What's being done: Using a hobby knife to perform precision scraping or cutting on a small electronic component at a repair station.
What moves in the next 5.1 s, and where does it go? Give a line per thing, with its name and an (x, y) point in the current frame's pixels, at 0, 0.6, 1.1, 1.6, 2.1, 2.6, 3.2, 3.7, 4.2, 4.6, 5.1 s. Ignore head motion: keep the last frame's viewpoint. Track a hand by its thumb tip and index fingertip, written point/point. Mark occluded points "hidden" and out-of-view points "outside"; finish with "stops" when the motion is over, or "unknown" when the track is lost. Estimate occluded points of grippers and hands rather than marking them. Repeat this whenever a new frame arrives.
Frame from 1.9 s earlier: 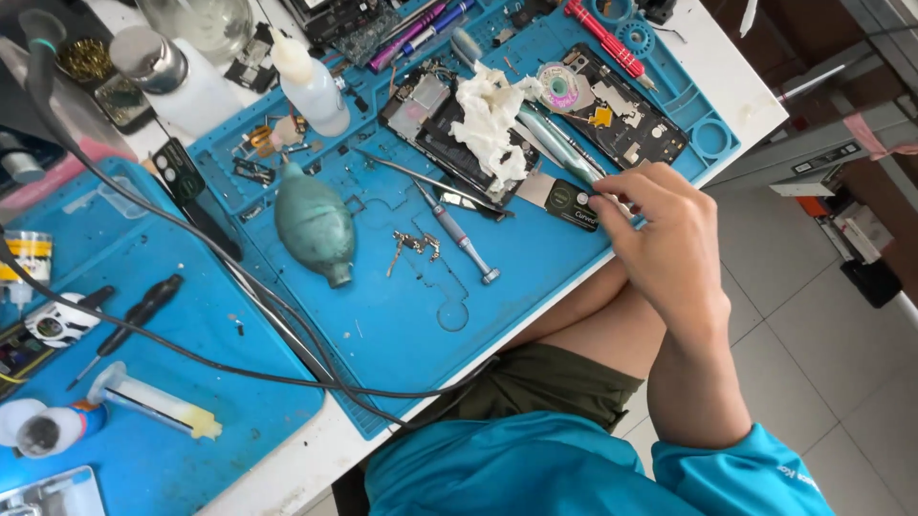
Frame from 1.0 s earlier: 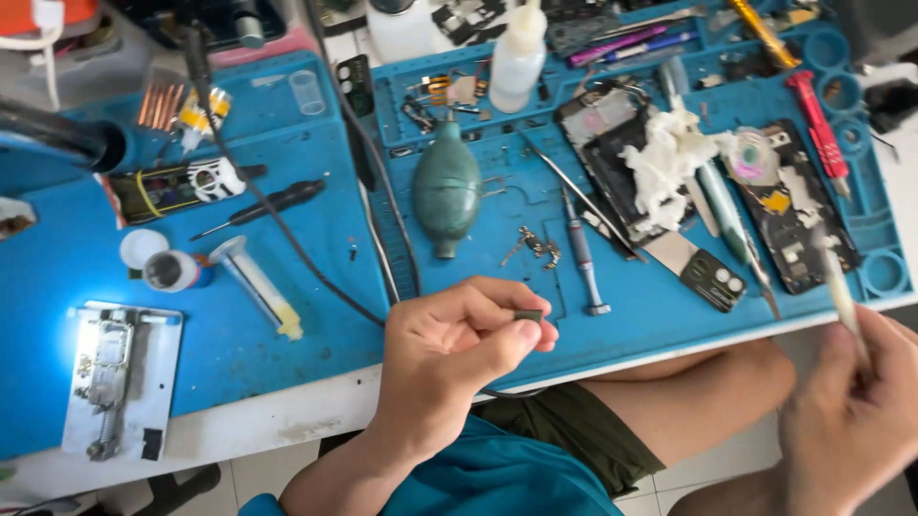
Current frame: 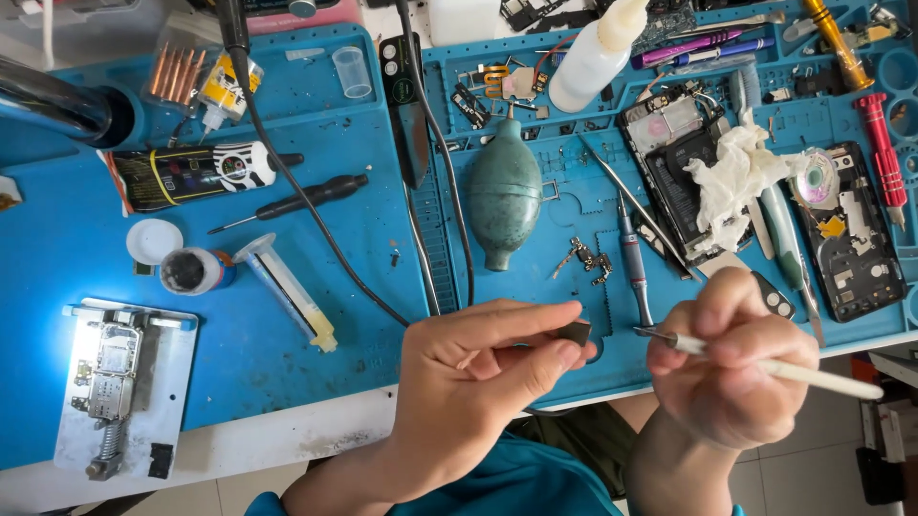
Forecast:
white-handled hobby knife: (760, 365) (736, 368) (727, 366) (723, 367) (720, 368) (715, 368) stops
small dark square chip: (574, 334) (586, 338) (582, 339) (583, 337) (588, 337) (591, 340) (599, 344) stops
left hand: (573, 355)/(578, 309) (588, 357)/(589, 307) (587, 360)/(584, 307) (589, 358)/(586, 308) (594, 357)/(588, 308) (598, 359)/(593, 314) (603, 363)/(598, 320) stops
right hand: (723, 364)/(724, 358) (665, 369)/(673, 358) (659, 366)/(669, 359) (655, 362)/(662, 356) (657, 359)/(663, 355) (653, 364)/(662, 357) stops

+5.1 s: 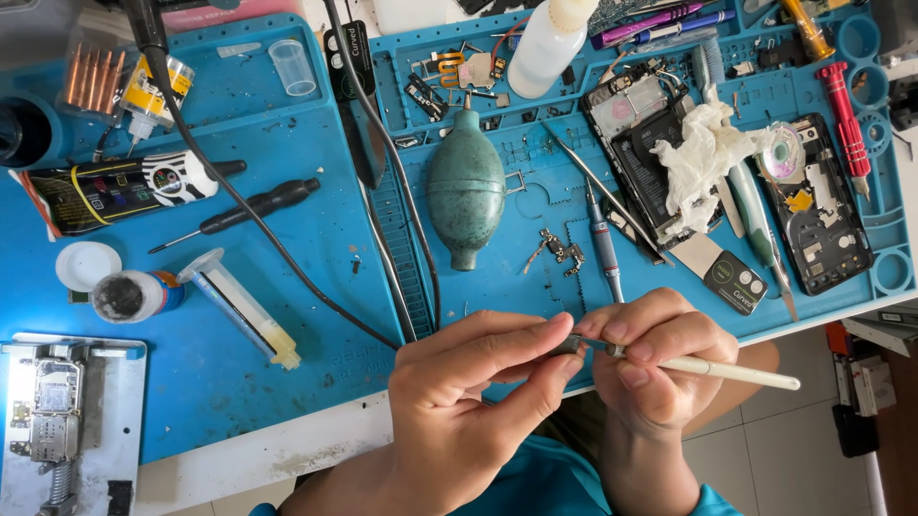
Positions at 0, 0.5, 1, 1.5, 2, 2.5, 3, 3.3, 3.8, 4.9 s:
white-handled hobby knife: (686, 364) (685, 365) (685, 363) (686, 366) (683, 365) (682, 367) (684, 367) (685, 368) (692, 364) (818, 420)
right hand: (626, 363)/(636, 354) (625, 363)/(635, 353) (624, 362)/(634, 355) (628, 363)/(635, 353) (626, 365)/(634, 354) (623, 363)/(632, 354) (621, 365)/(631, 357) (622, 367)/(628, 360) (630, 361)/(638, 355) (783, 433)/(770, 388)

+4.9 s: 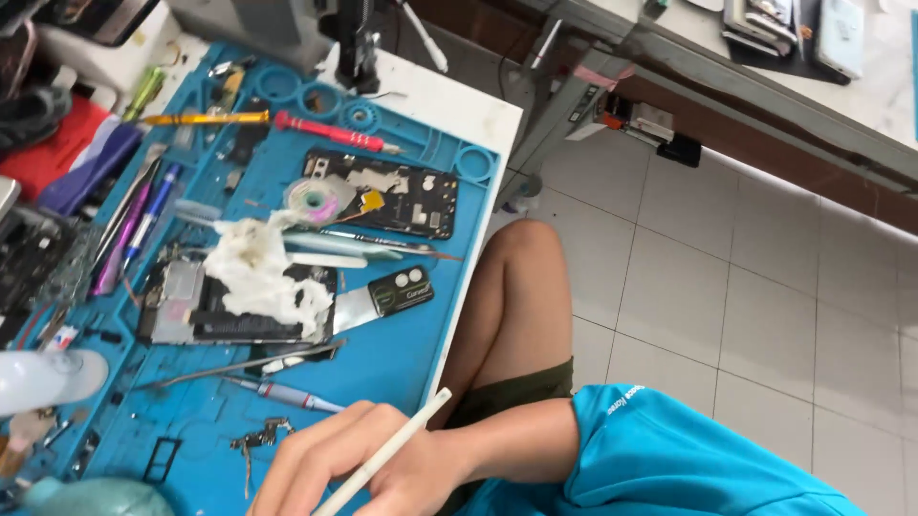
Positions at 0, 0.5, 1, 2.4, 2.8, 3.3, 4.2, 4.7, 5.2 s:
white-handled hobby knife: (369, 467) (409, 468) (378, 510) outside outside outside outside outside outside

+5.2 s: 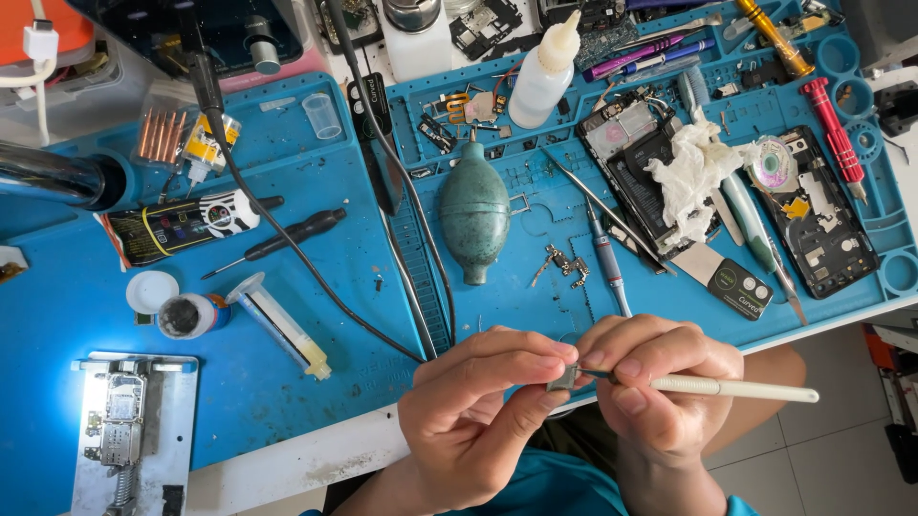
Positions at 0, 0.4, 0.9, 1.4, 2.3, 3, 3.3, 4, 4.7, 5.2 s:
white-handled hobby knife: (696, 384) (695, 386) (683, 395) (688, 404) (693, 405) (691, 400) stops
small dark square chip: (562, 377) (565, 377) (565, 375) (568, 372) (579, 364) stops

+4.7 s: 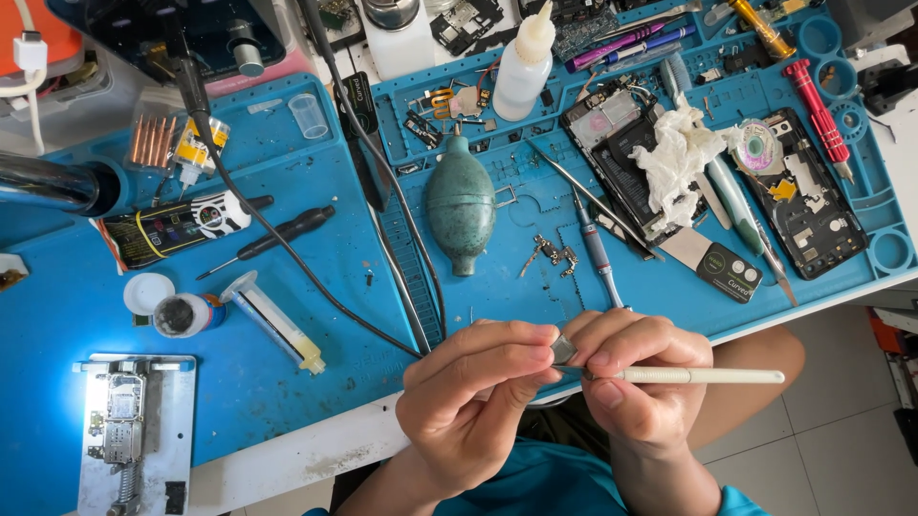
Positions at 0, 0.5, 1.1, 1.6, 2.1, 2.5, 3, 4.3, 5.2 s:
white-handled hobby knife: (666, 376) (671, 373) (646, 363) (648, 332) (649, 337) (649, 372) (634, 378) (629, 370) (641, 364)
small dark square chip: (562, 350) (564, 348) (546, 328) (548, 320) (540, 320) (519, 323) (524, 334) (520, 346) (528, 341)
left hand: (550, 367)/(545, 358) (550, 367)/(544, 357) (537, 337)/(529, 316) (493, 316)/(501, 291) (531, 324)/(533, 312) (510, 326)/(521, 301) (511, 335)/(529, 311) (510, 337)/(529, 323) (513, 339)/(535, 317)
right hand: (598, 386)/(598, 367) (612, 378)/(612, 361) (575, 344)/(586, 315) (558, 330)/(586, 295) (567, 324)/(587, 315) (621, 368)/(633, 338) (592, 375)/(600, 360) (591, 371)/(603, 353) (598, 368)/(596, 352)

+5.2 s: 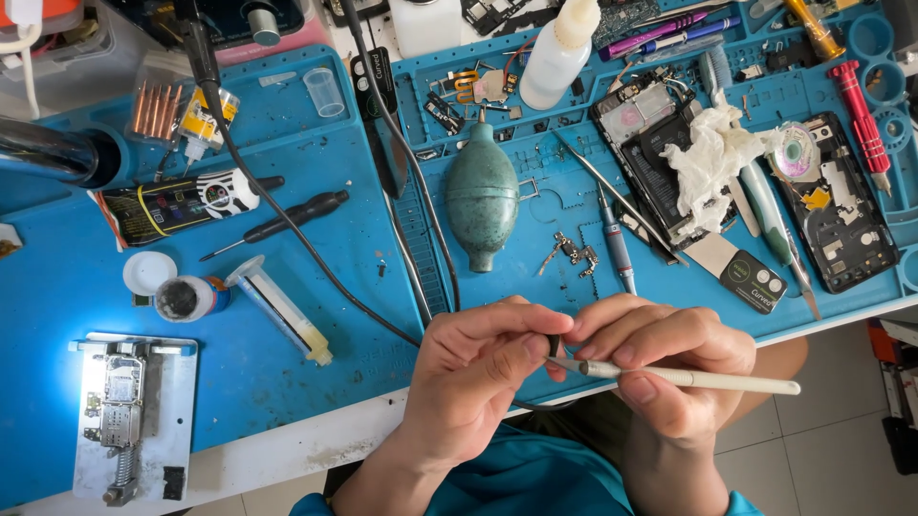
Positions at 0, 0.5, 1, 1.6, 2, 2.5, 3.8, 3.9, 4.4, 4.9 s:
white-handled hobby knife: (674, 377) (677, 378) (675, 380) (663, 342) (674, 336) (664, 339) (689, 402) (689, 399) (686, 390) (669, 354)
small dark square chip: (554, 345) (554, 347) (554, 346) (578, 338) (580, 339) (596, 365) (564, 360) (563, 360) (562, 362) (589, 341)
left hand: (538, 343)/(562, 321) (538, 342)/(565, 323) (543, 342)/(569, 320) (564, 350)/(563, 324) (547, 339)/(555, 316) (591, 367)/(590, 357) (555, 362)/(572, 340) (553, 360)/(571, 341) (551, 360)/(569, 335) (571, 345)/(574, 327)
right hand: (627, 379)/(624, 361) (631, 382)/(630, 364) (628, 382)/(626, 365) (581, 363)/(616, 350) (586, 364)/(637, 347) (613, 371)/(629, 362) (641, 402)/(663, 405) (639, 399)/(662, 402) (637, 382)/(661, 388) (589, 357)/(627, 342)

